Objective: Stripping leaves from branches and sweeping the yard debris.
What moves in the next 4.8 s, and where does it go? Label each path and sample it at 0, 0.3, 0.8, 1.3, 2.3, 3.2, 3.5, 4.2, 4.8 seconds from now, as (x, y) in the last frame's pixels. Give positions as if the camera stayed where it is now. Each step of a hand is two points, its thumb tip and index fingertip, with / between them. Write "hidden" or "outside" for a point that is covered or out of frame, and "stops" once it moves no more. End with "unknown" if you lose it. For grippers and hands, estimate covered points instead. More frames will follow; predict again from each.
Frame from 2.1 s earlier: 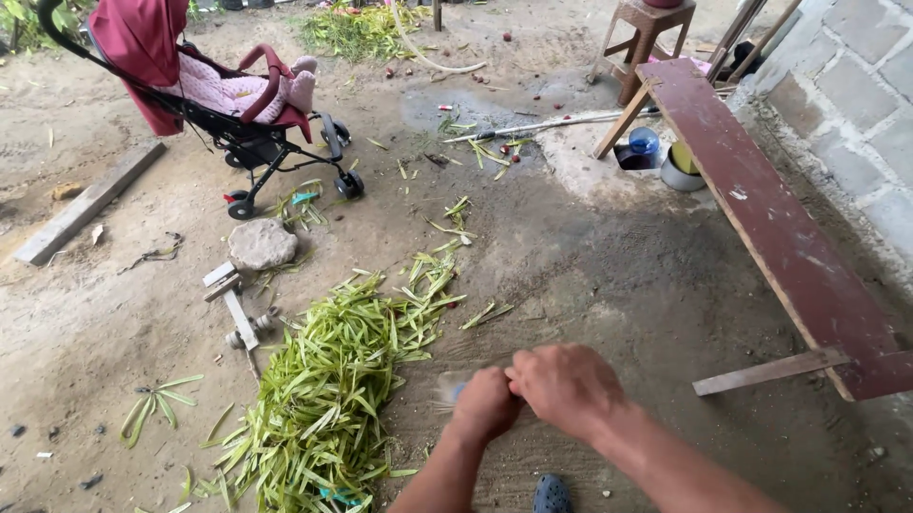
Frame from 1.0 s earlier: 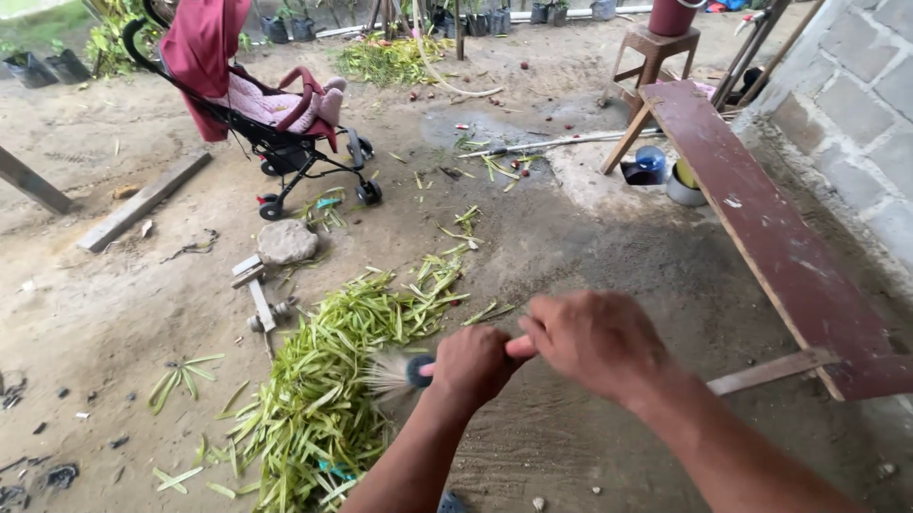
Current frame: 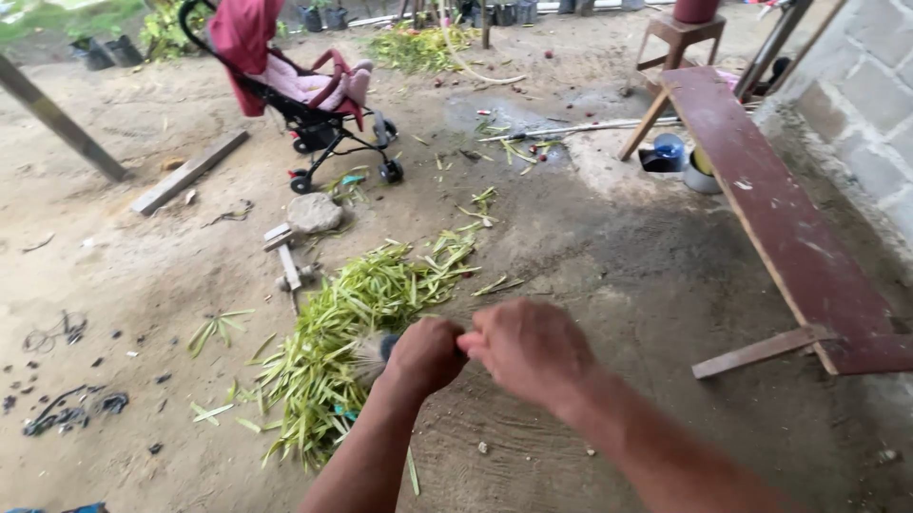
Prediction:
stick broom with red handle: (388, 348) (367, 359) (332, 378) (330, 483) (253, 428) (213, 248) (253, 278) (170, 237) (357, 220)
pile of green leaves: (342, 335) (310, 342) (261, 359) (253, 361) (212, 355) (197, 294) (236, 238) (278, 197) (223, 185)
crumpled teal plastic bag: (345, 413) (345, 413) (345, 413) (345, 413) (345, 413) (345, 413) (314, 376) (172, 207) (230, 257)
left hand: (471, 349)/(465, 351) (494, 358)/(493, 364) (411, 365)/(409, 371) (373, 424)/(369, 419) (295, 432)/(276, 448) (258, 261)/(249, 291) (287, 280)/(289, 298) (229, 246)/(236, 256) (374, 210)/(372, 210)
right hand: (462, 350)/(495, 354) (450, 358)/(460, 357) (385, 372)/(414, 371) (324, 422)/(347, 419) (190, 378)/(223, 394) (138, 174)/(169, 193) (178, 234)/(210, 236) (157, 206)/(203, 212) (235, 154)/(276, 155)

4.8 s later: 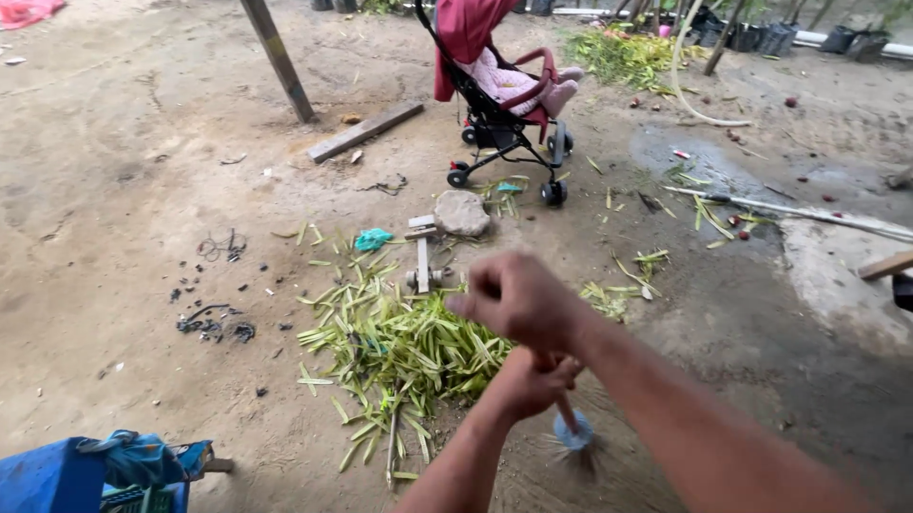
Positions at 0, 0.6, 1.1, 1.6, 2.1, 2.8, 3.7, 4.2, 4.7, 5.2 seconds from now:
stick broom with red handle: (565, 410) (388, 384) (398, 460) (346, 332) (330, 418) (262, 359) (195, 440) (55, 323) (146, 379) (128, 350)
pile of green leaves: (421, 342) (414, 334) (386, 342) (386, 342) (386, 342) (386, 342) (386, 342) (193, 314) (28, 318) (187, 312)
left hand: (575, 365)/(568, 352) (470, 358)/(460, 360) (433, 406)/(428, 409) (392, 329)/(380, 343) (362, 412)/(367, 412) (338, 351)/(330, 377) (273, 398)/(289, 377) (180, 312)/(191, 292) (239, 335)/(242, 332) (254, 341)/(265, 318)
right hand: (450, 300)/(499, 312) (420, 314)/(470, 326) (334, 336)/(377, 350) (267, 216)/(308, 251) (257, 371)/(296, 384) (139, 260)/(184, 294) (95, 383)/(131, 380) (10, 298)/(55, 308) outside/(44, 281) (64, 345)/(111, 348)

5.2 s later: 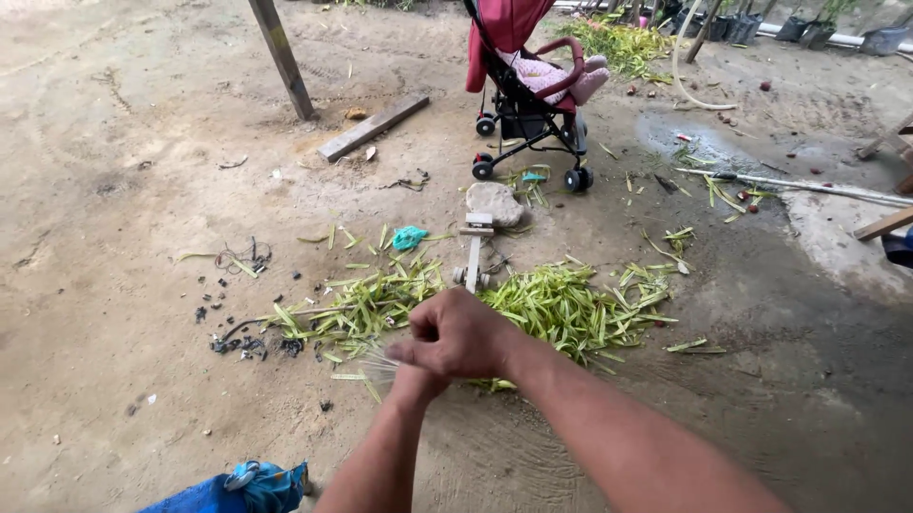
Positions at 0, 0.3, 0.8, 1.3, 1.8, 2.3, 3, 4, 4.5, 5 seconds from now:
stick broom with red handle: (388, 363) (546, 316) (562, 317) (573, 318) (745, 265) (854, 184) (825, 175) (832, 273) (857, 293) (822, 315)
pile of green leaves: (499, 311) (468, 325) (468, 325) (536, 294) (625, 234) (625, 234) (625, 234) (623, 266) (625, 282) (634, 282)
left hand: (469, 341)/(468, 318) (567, 329)/(542, 328) (663, 350)/(662, 342) (618, 326)/(606, 328) (794, 261)/(783, 239) (754, 214)/(749, 191) (758, 195)/(742, 184) (758, 289)/(740, 269) (742, 317)/(720, 293) (772, 305)/(753, 288)
right hand: (399, 359)/(446, 356) (507, 260)/(541, 286) (664, 329)/(681, 328) (667, 305)/(698, 303) (846, 225)/(840, 219) outside (842, 211)/(858, 212) outside/(894, 304) (866, 336)/(854, 329) (898, 376)/(867, 352)

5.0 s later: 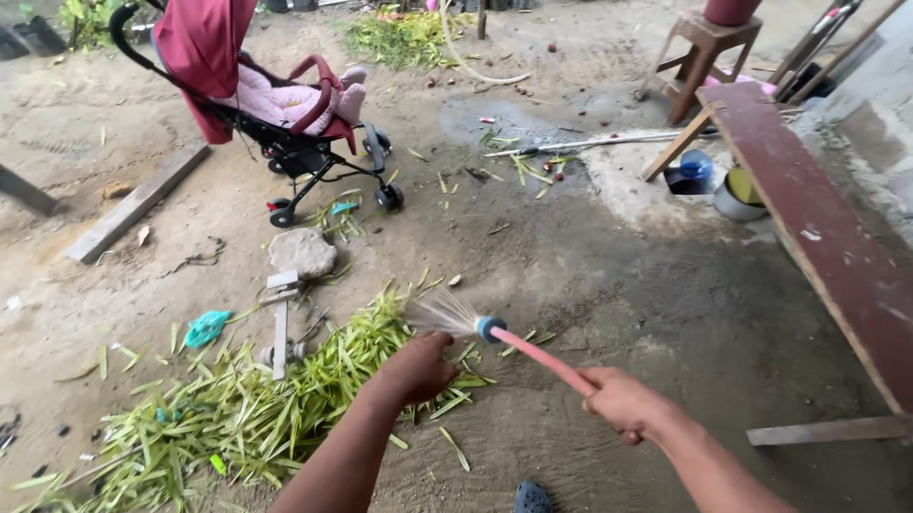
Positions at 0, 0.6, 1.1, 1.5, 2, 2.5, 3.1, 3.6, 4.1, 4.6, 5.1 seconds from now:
stick broom with red handle: (528, 349) (590, 400) (548, 401) (659, 436) outside (635, 466) outside (527, 502) outside outside (817, 466)
pile of green leaves: (278, 406) (253, 436) (251, 477) outside outside outside outside outside outside (289, 425) (289, 425)
left hand: (457, 369)/(449, 346) (437, 412)/(431, 381) (463, 422)/(456, 388) outside/(452, 475) outside outside outside outside outside outside outside/(582, 507)
right hand: (590, 407)/(575, 378) (613, 467)/(606, 447) (631, 490)/(621, 435) outside/(669, 478) outside outside outside outside outside outside outside

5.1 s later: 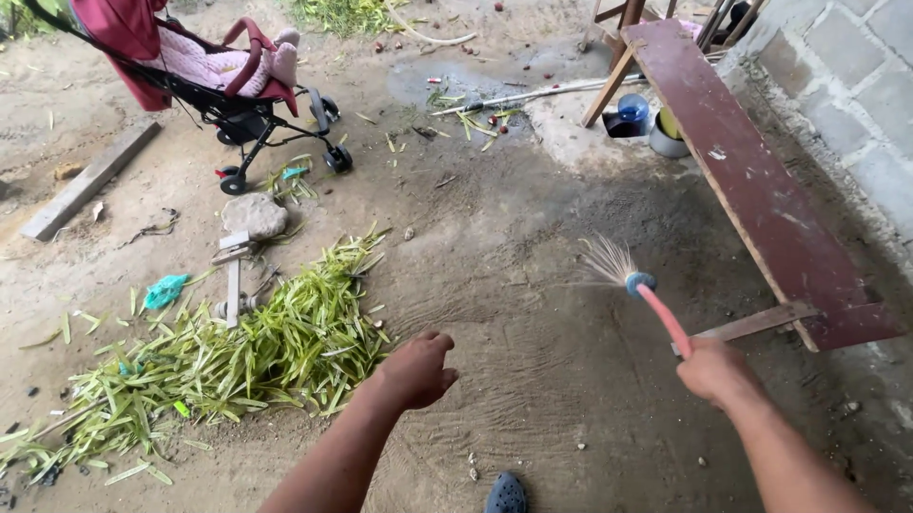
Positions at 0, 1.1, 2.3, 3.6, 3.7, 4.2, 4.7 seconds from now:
stick broom with red handle: (658, 306) (565, 398) outside outside outside (383, 410) (174, 336)
pile of green leaves: (250, 356) (250, 356) (250, 356) outside (195, 395) (195, 395) (136, 372)
left hand: (455, 373)/(448, 344) (280, 507)/(287, 461) outside outside outside outside (75, 412)/(81, 385)
right hand: (684, 365)/(682, 349) (583, 476)/(585, 447) outside outside outside (417, 457)/(418, 461) (192, 331)/(219, 314)

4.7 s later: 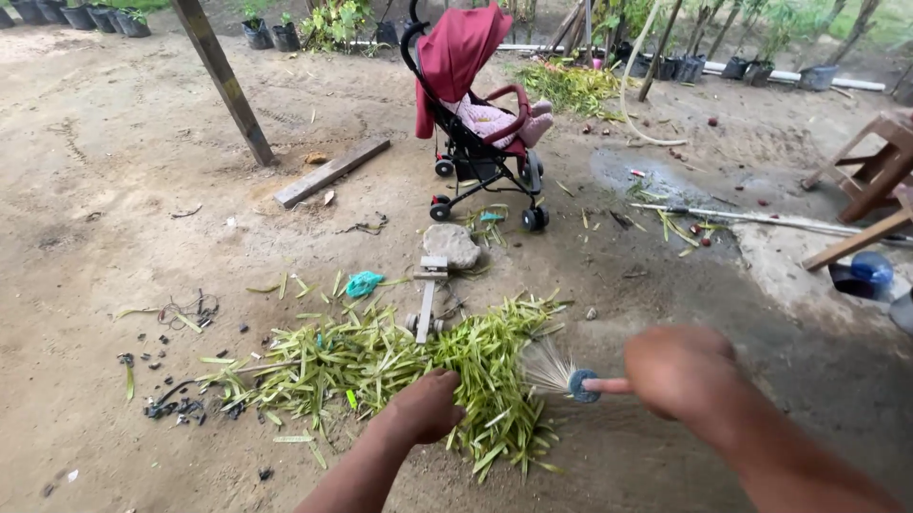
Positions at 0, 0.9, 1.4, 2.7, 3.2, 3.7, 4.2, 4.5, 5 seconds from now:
stick broom with red handle: (602, 385) (343, 201) (365, 230) hidden outside outside outside outside outside
wooden toy cart: (428, 301) (428, 301) (428, 301) (326, 169) (17, 127) outside outside outside outside
pile of green leaves: (407, 368) (326, 325) (326, 325) (326, 325) (326, 325) hidden hidden hidden hidden
left hand: (462, 411)/(454, 383) (351, 196)/(346, 205) (370, 233)/(366, 237) unknown
right hand: (642, 392)/(657, 382) (399, 221)/(408, 196) (419, 293)/(429, 290) (333, 173)/(328, 178) (20, 120)/(20, 131) outside outside outside outside

